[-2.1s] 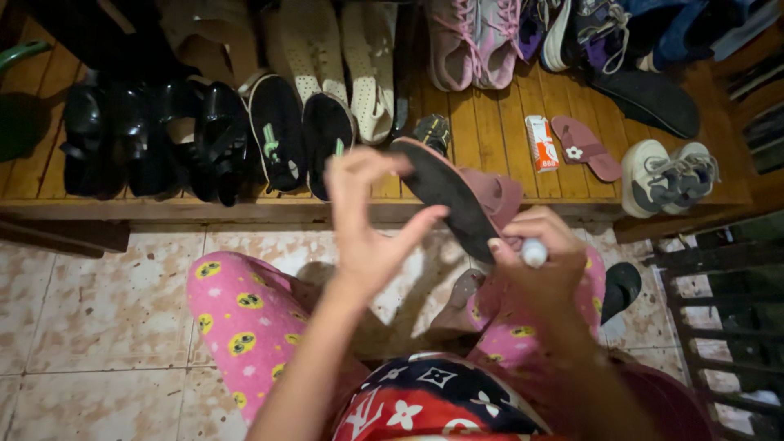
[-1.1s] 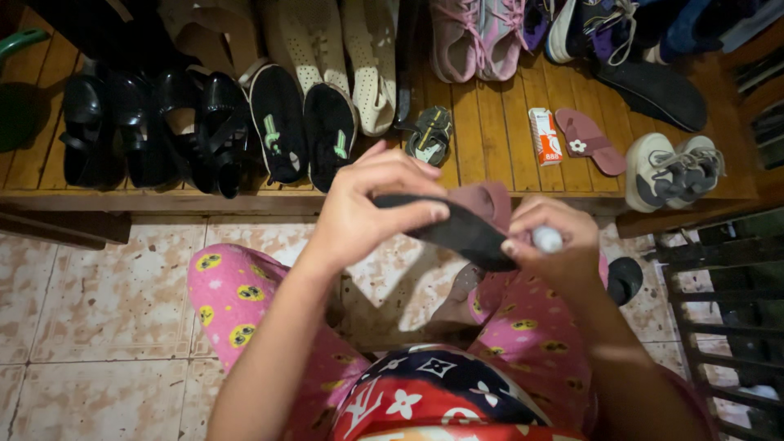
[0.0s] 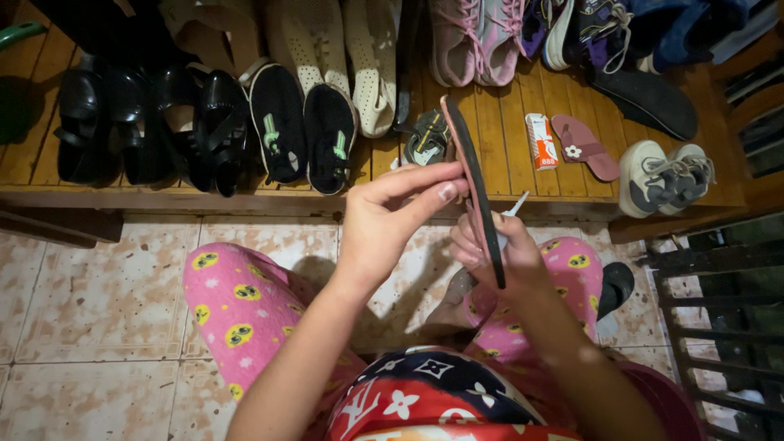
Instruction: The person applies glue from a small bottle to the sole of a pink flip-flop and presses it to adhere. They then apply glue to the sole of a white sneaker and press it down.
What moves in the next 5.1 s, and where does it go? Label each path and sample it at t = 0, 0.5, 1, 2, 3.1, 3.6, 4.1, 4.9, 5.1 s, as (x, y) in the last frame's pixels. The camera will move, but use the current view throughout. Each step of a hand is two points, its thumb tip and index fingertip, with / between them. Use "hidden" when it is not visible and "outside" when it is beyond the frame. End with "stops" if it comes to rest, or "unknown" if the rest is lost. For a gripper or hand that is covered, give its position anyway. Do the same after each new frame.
pink flip-flop with black sole: (473, 187) (476, 196) (511, 171) (483, 157) stops
small glue bottle: (506, 223) (513, 226) (553, 195) (599, 139) (653, 184) (570, 230) (524, 239) (519, 230) (517, 228)
white and gray sneaker: (644, 179) (644, 179) (644, 179) (644, 179) (626, 181) (494, 194) (439, 202) (460, 221) (458, 218)
pink flip-flop with white flower: (584, 147) (584, 147) (584, 147) (597, 113) (573, 151) stops
left hand: (448, 194)/(455, 168) (456, 206)/(440, 201) (428, 196)/(426, 183) (487, 170)/(495, 161) (482, 181)/(484, 172) (487, 178)/(475, 159) (399, 171)/(451, 179) (439, 285)/(412, 186) (433, 260)/(414, 200)
right hand: (500, 215)/(492, 238) (495, 225)/(487, 214) (530, 183)/(542, 182) (582, 143)/(595, 116) (631, 178)/(659, 172) (535, 215)/(555, 203) (490, 228)/(496, 207) (478, 221)/(495, 191) (478, 225)/(491, 194)

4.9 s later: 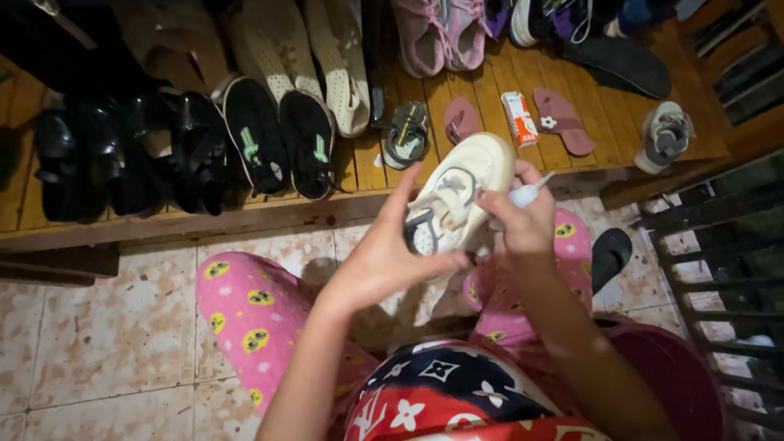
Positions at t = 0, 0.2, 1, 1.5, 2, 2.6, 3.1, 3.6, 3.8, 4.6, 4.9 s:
small glue bottle: (523, 196) (522, 194) (493, 207) (493, 218) (503, 193) (488, 172) (486, 169) (490, 159) (495, 155) (513, 151) (518, 148)
white and gray sneaker: (458, 196) (455, 193) (449, 185) (434, 163) (439, 120) (449, 115) (448, 121) stops
left hand: (457, 261)/(415, 168) (447, 238)/(419, 181) (439, 233)/(398, 187) (411, 203)/(378, 168) (423, 163)/(380, 128) (424, 149)/(393, 115) (419, 157)/(396, 119) (419, 162)/(395, 120) stops
right hand: (482, 193)/(494, 162) (483, 197)/(491, 164) (457, 231)/(469, 167) (479, 239)/(472, 212) (497, 210)/(504, 182) (486, 185)/(489, 164) (477, 180)/(486, 160) (481, 165)/(494, 156) (487, 162)/(499, 153) (507, 151)/(514, 149) (513, 156)/(521, 143)

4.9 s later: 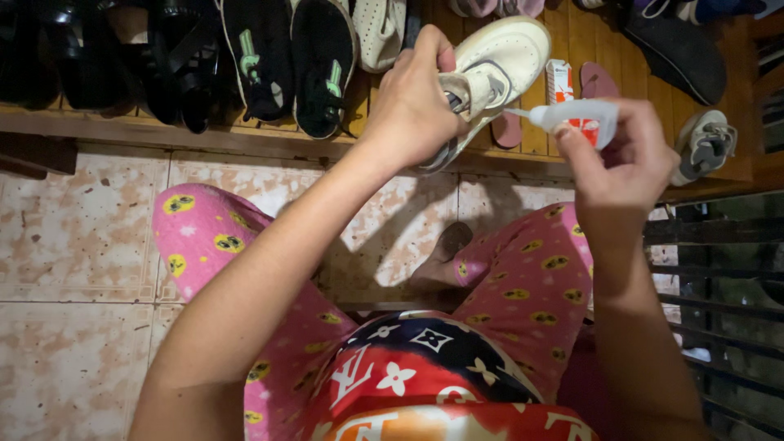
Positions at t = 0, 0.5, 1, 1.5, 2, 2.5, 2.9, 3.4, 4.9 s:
small glue bottle: (577, 123) (540, 137) (532, 144) (552, 130) (527, 127) (530, 126) (536, 121) (558, 81) (542, 98)
white and gray sneaker: (484, 86) (485, 86) (484, 86) (475, 97) (476, 121) (478, 121) (473, 119) (477, 130) (480, 126)
left hand: (461, 121)/(443, 64) (464, 118)/(442, 62) (463, 120)/(442, 62) (465, 126)/(436, 68) (470, 145)/(459, 94) (484, 168)/(456, 99) (472, 159)/(455, 98) (474, 172)/(478, 116) (473, 172)/(460, 124)
right hand: (569, 130)/(582, 116) (531, 139)/(544, 131) (524, 144)/(539, 132) (549, 154)/(553, 134) (497, 144)/(517, 89) (500, 145)/(516, 99) (507, 144)/(536, 92) (530, 98)/(549, 60) (512, 93)/(536, 67)

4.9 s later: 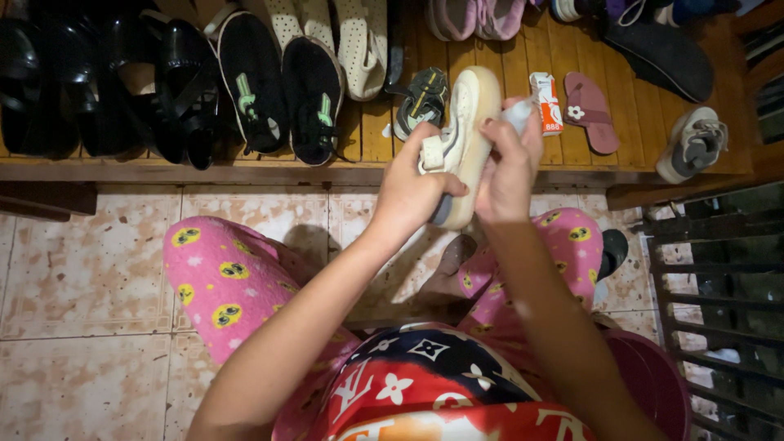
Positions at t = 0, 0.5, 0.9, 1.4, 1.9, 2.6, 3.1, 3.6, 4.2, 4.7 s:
small glue bottle: (517, 118) (538, 120) (535, 126) (536, 118) (539, 121) (524, 134) (524, 139) (513, 135) (508, 133) (509, 128)
white and gray sneaker: (462, 147) (480, 144) (484, 136) (483, 146) (483, 146) (470, 147) (472, 149) (453, 140) (447, 139) (442, 133)
left hand: (459, 190)/(445, 145) (481, 182)/(458, 161) (491, 178)/(465, 149) (484, 167)/(477, 160) (442, 132)/(472, 131) (456, 145)/(458, 134) (474, 157)/(465, 147) (444, 130)/(454, 123) (435, 128)/(447, 117) (423, 124)/(449, 122)
right hand: (488, 115)/(509, 89) (509, 128)/(530, 102) (506, 132)/(530, 106) (512, 117)/(527, 93) (507, 139)/(522, 93) (500, 154)/(519, 110) (497, 155)/(521, 112) (482, 144)/(507, 114) (477, 159)/(502, 112) (474, 154)/(501, 110)

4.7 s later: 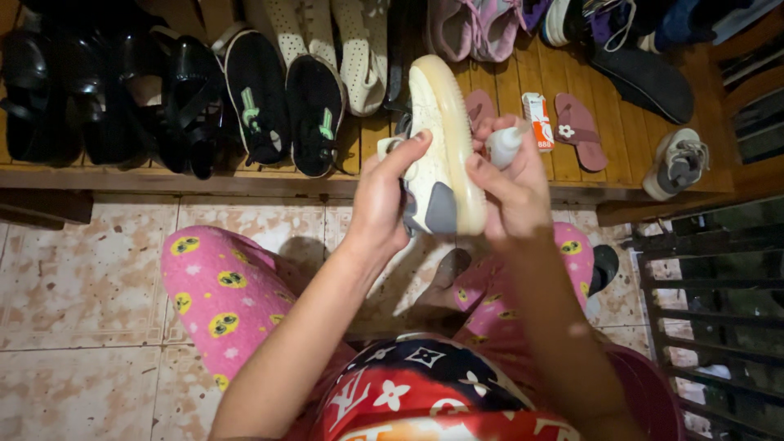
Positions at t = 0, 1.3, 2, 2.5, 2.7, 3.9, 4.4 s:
small glue bottle: (503, 145) (516, 139) (480, 178) (470, 188) (478, 187) (478, 169) (481, 195)
white and gray sneaker: (440, 148) (441, 161) (415, 170) (424, 172) (426, 175) (433, 175) (440, 176)
left hand: (422, 139)/(447, 137) (427, 143)/(441, 145) (404, 172)/(402, 159) (419, 179)/(421, 181) (418, 178)/(412, 163) (425, 172)/(423, 168) (432, 169)/(429, 164)
right hand: (471, 168)/(496, 127) (495, 129)/(492, 116) (461, 192)/(467, 171) (444, 199)/(457, 177) (456, 198)/(464, 166) (457, 183)/(461, 157) (461, 213)/(465, 183)

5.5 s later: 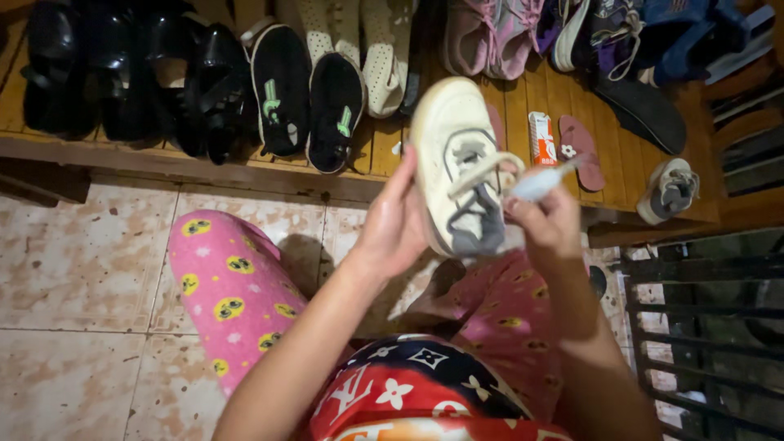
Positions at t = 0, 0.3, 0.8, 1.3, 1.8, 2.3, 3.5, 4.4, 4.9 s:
small glue bottle: (537, 184) (568, 186) (541, 236) (536, 255) (590, 181) (556, 151) (508, 142) (505, 149) (505, 152)
white and gray sneaker: (461, 169) (468, 177) (460, 158) (458, 158) (469, 202) (478, 222) (436, 240) (432, 245) (432, 245)
left hand: (409, 151)/(459, 145) (438, 159)/(460, 141) (446, 169)/(424, 128) (455, 181)/(439, 131) (459, 217)/(462, 156) (467, 235)/(472, 164) (433, 190)/(428, 178) (429, 198)/(415, 182) (430, 199)/(415, 184)
right hand: (513, 206)/(511, 186) (537, 194)/(548, 176) (487, 246)/(498, 224) (483, 258)/(494, 240) (549, 173)/(551, 129) (502, 153)/(502, 137) (513, 159)/(495, 120) (505, 168)/(482, 133) (500, 171)/(479, 136)

